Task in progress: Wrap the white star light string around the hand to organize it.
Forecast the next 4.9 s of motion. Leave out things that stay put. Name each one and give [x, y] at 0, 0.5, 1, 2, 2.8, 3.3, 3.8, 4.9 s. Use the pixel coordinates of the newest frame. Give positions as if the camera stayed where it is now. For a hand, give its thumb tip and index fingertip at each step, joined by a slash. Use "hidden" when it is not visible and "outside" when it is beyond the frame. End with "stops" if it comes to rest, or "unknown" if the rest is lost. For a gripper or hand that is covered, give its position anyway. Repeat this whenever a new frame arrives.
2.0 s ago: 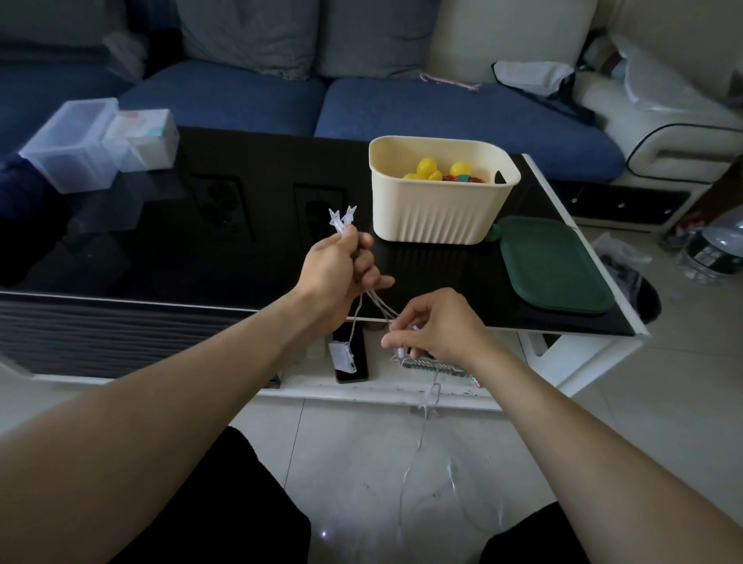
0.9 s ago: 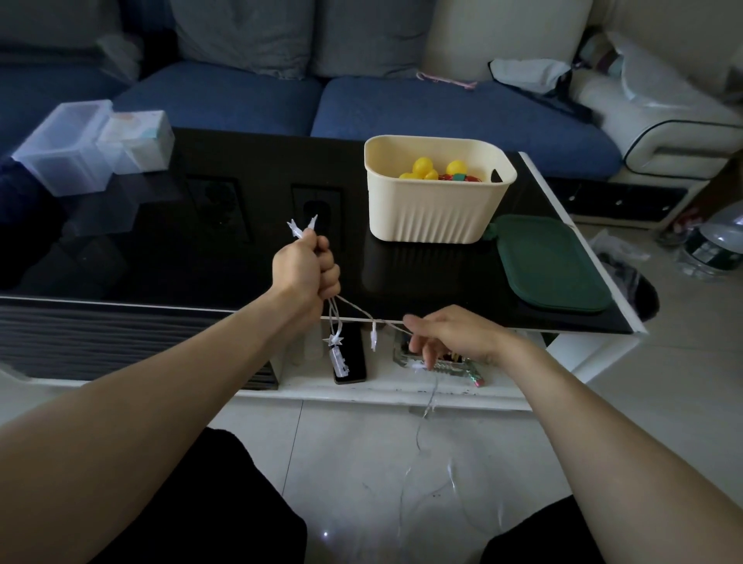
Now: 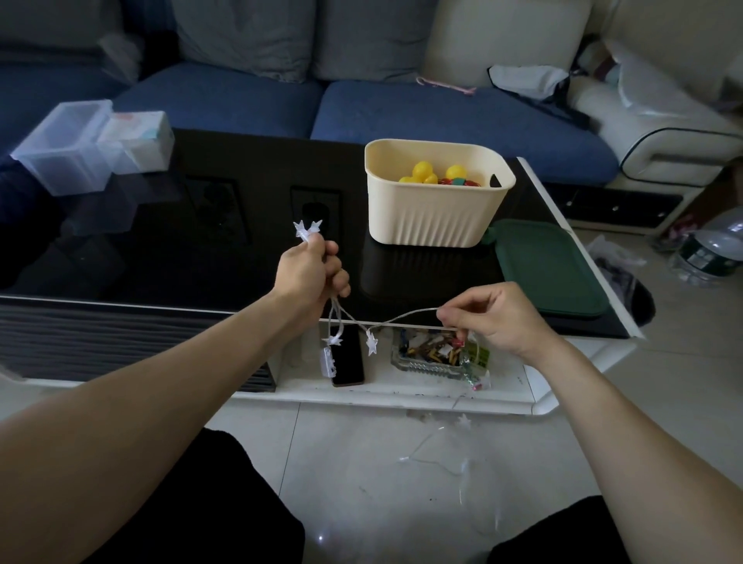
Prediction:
white star light string: [336, 309] [374, 338] [368, 342] [377, 343] [356, 306] [342, 313] [351, 320] [376, 335]
left hand: [316, 235]/[335, 252] [380, 268]/[396, 292] [381, 273]/[394, 297] [395, 277]/[408, 303] [343, 232]/[365, 251] [323, 228]/[338, 247] [346, 238]/[361, 261] [387, 269]/[403, 291]
right hand: [440, 315]/[440, 315] [398, 323]/[392, 314] [388, 331]/[407, 327] [404, 299]/[400, 287] [395, 321]/[399, 326] [405, 340]/[409, 337] [412, 334]/[425, 349] [391, 350]/[408, 335]

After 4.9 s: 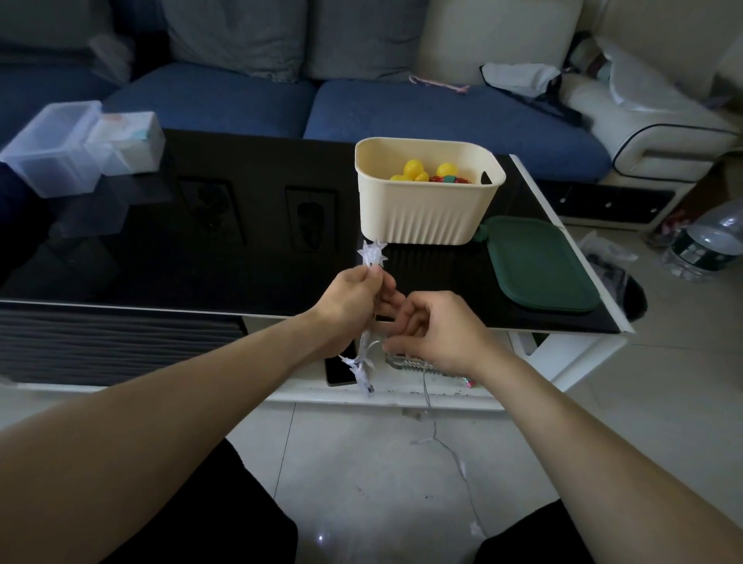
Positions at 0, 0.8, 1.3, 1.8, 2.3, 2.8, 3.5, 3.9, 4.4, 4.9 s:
white star light string: [367, 333] [370, 333] [370, 317] [372, 331] [374, 337] [362, 324] [331, 308] [333, 307] [362, 331] [356, 344]
left hand: [377, 266]/[394, 288] [378, 268]/[390, 290] [366, 252]/[382, 273] [386, 270]/[403, 293] [398, 278]/[408, 300] [359, 254]/[377, 271] [314, 248]/[314, 250] [323, 241]/[336, 251] [366, 266]/[379, 284] [381, 290]/[386, 305]
right hand: [382, 348]/[399, 332] [407, 348]/[402, 329] [401, 323]/[395, 342] [421, 286]/[405, 281] [406, 283]/[401, 276] [387, 300]/[390, 277] [424, 347]/[436, 359] [419, 322]/[418, 327] [407, 313]/[396, 309] [386, 347]/[404, 321]

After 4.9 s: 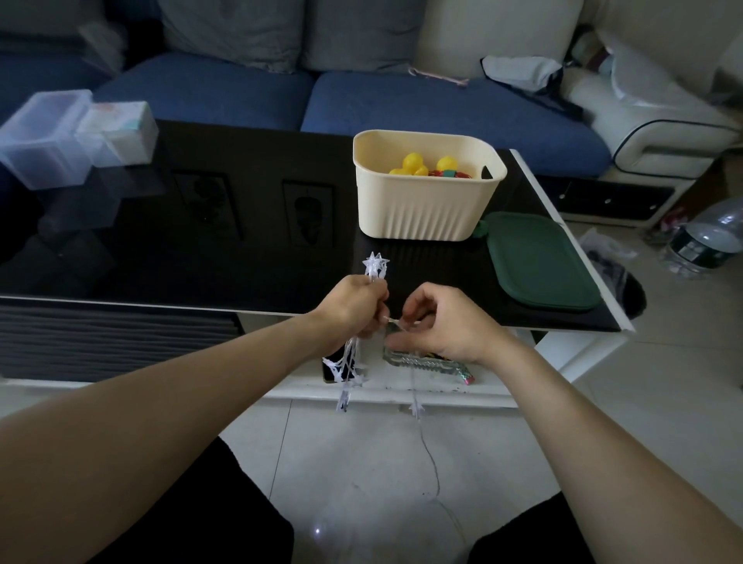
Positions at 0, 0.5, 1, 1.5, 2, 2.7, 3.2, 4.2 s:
white star light string: [353, 342] [352, 327] [371, 333] [364, 343] [358, 327] [341, 302] [318, 301] [346, 345]
left hand: [379, 287]/[385, 302] [362, 267]/[366, 278] [401, 285]/[407, 309] [395, 284]/[399, 309] [367, 254]/[383, 274] [320, 228]/[332, 241] [299, 231]/[311, 236] [381, 283]/[383, 304]
right hand: [384, 346]/[403, 319] [392, 305]/[385, 307] [406, 263]/[406, 266] [404, 282]/[396, 274] [369, 303]/[394, 252] [390, 327]/[396, 314] [423, 313]/[428, 319] [372, 333]/[394, 306]

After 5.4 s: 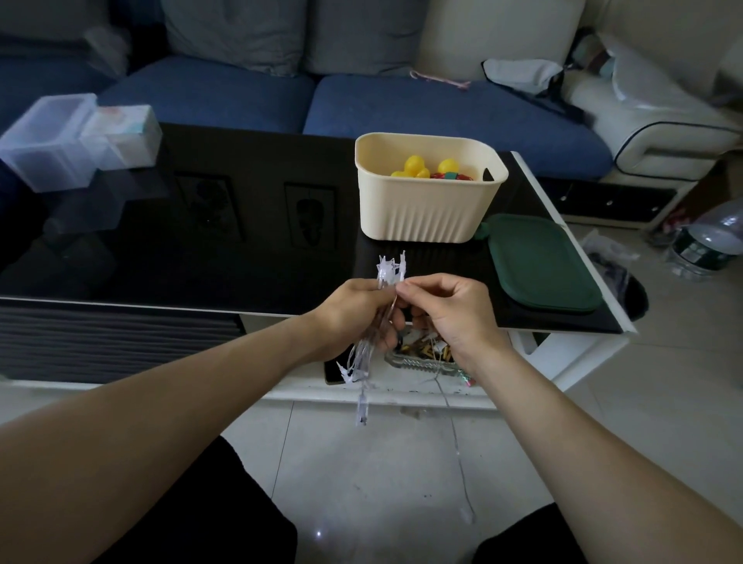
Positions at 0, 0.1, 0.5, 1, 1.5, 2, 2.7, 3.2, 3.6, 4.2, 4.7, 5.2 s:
white star light string: [374, 328] [375, 328] [354, 340] [342, 308] [341, 297] [340, 313] [369, 334] [355, 347] [344, 329] [356, 342] [352, 335] [352, 301]
left hand: [395, 287]/[402, 310] [397, 287]/[405, 311] [378, 281]/[384, 304] [341, 249]/[351, 263] [329, 242]/[327, 255] [334, 250]/[336, 258] [386, 285]/[393, 307] [382, 289]/[383, 302] [360, 266]/[362, 279] [388, 282]/[392, 303] [373, 275]/[377, 297] [344, 248]/[356, 255]
right hand: [400, 287]/[401, 285] [401, 285]/[405, 286] [382, 301]/[376, 271] [388, 320]/[392, 327] [440, 277]/[459, 331] [446, 311]/[452, 326] [400, 323]/[393, 314] [400, 298]/[415, 285] [397, 302]/[388, 309] [395, 286]/[393, 283] [362, 336]/[375, 265] [388, 315]/[387, 317]

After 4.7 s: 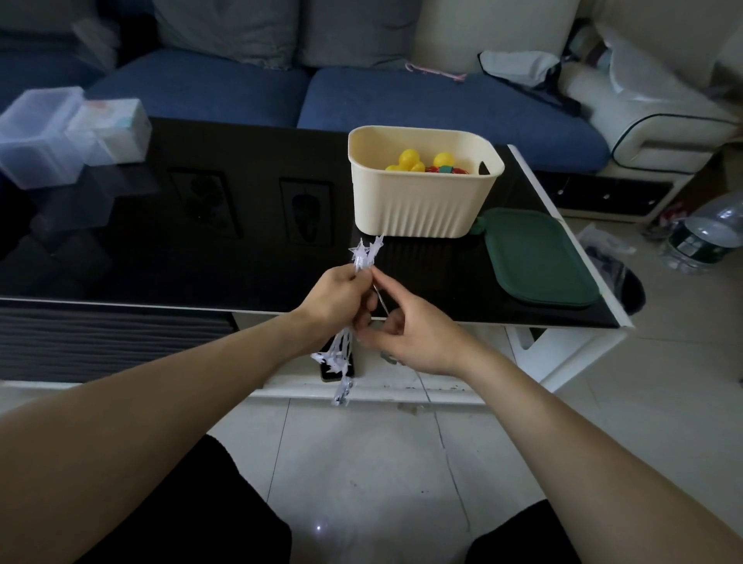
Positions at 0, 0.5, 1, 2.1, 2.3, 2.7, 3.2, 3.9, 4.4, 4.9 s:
white star light string: [346, 333] [345, 299] [327, 307] [352, 313] [361, 327] [364, 349] [350, 326] [364, 345] [370, 341] [364, 321]
left hand: [367, 271]/[371, 293] [337, 244]/[349, 251] [317, 245]/[315, 250] [355, 261]/[363, 264] [374, 275]/[384, 282] [389, 308]/[402, 320] [365, 268]/[366, 273] [395, 285]/[397, 303] [387, 278]/[389, 305] [363, 266]/[376, 275]
right hand: [355, 334]/[369, 261] [382, 312]/[381, 315] [402, 349]/[391, 315] [401, 318]/[394, 324] [393, 319]/[381, 330] [379, 327]/[387, 313] [387, 331]/[389, 339] [404, 273]/[406, 283] [402, 307]/[390, 266] [388, 328]/[391, 324]

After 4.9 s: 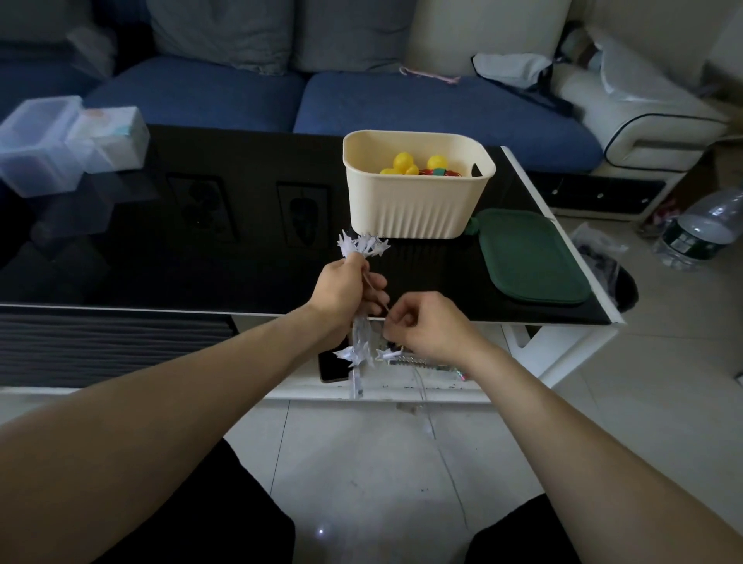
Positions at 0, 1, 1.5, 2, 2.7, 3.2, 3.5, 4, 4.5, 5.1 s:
white star light string: [361, 321] [332, 321] [343, 324] [364, 340] [353, 345] [354, 345] [367, 349] [371, 352] [351, 339] [347, 301]
left hand: [359, 268]/[372, 276] [324, 264]/[331, 264] [347, 270]/[359, 271] [370, 284]/[382, 284] [376, 291]/[387, 301] [377, 283]/[387, 293] [397, 293]/[402, 307] [402, 292]/[402, 317] [368, 273]/[378, 286] [322, 240]/[339, 249]
right hand: [384, 328]/[387, 324] [427, 345]/[443, 354] [417, 305]/[409, 322] [378, 324]/[397, 314] [400, 352]/[419, 359] [413, 298]/[403, 285] [409, 286]/[415, 274] [400, 282]/[400, 299] [376, 305]/[383, 283] [389, 356]/[395, 340]

